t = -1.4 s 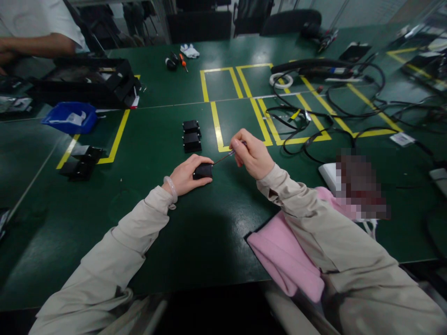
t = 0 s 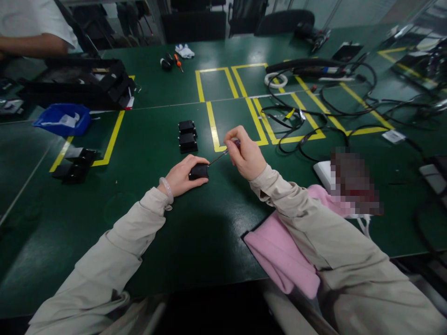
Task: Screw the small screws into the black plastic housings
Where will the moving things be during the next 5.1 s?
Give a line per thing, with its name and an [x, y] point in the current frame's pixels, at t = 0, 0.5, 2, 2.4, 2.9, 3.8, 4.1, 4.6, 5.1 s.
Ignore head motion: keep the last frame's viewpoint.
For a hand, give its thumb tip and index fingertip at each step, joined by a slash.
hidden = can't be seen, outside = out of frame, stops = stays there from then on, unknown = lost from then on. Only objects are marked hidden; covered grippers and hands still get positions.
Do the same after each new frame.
small screwdriver: [226, 152] [226, 152] [210, 149] [207, 146] [209, 145] [234, 146] [234, 147] [226, 135] [223, 143]
small silver screw: [208, 166] [208, 166] [208, 166] hidden hidden [120, 185] [114, 191] stops
left hand: [207, 179]/[208, 164] [208, 179]/[208, 164] [207, 180]/[205, 167] [205, 170]/[202, 165] [204, 167]/[200, 167] [122, 184]/[115, 188] [116, 188]/[109, 192] [187, 179]/[186, 160] [196, 177]/[197, 161]
right hand: [226, 140]/[227, 145] [224, 140]/[226, 146] [204, 139]/[202, 137] [203, 143]/[197, 135] [206, 142]/[200, 135] [237, 132]/[235, 135] [237, 132]/[237, 135] [227, 133]/[232, 132] [221, 139]/[226, 142]

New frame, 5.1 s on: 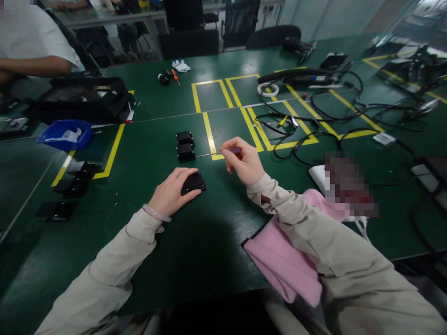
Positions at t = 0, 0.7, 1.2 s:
small screwdriver: [221, 153] [219, 169] [228, 155]
left hand: [196, 186]/[196, 170] [180, 183]/[195, 173] [180, 181]/[201, 175]
right hand: [219, 148]/[223, 151] [213, 160]/[220, 166] [220, 155]/[224, 155]

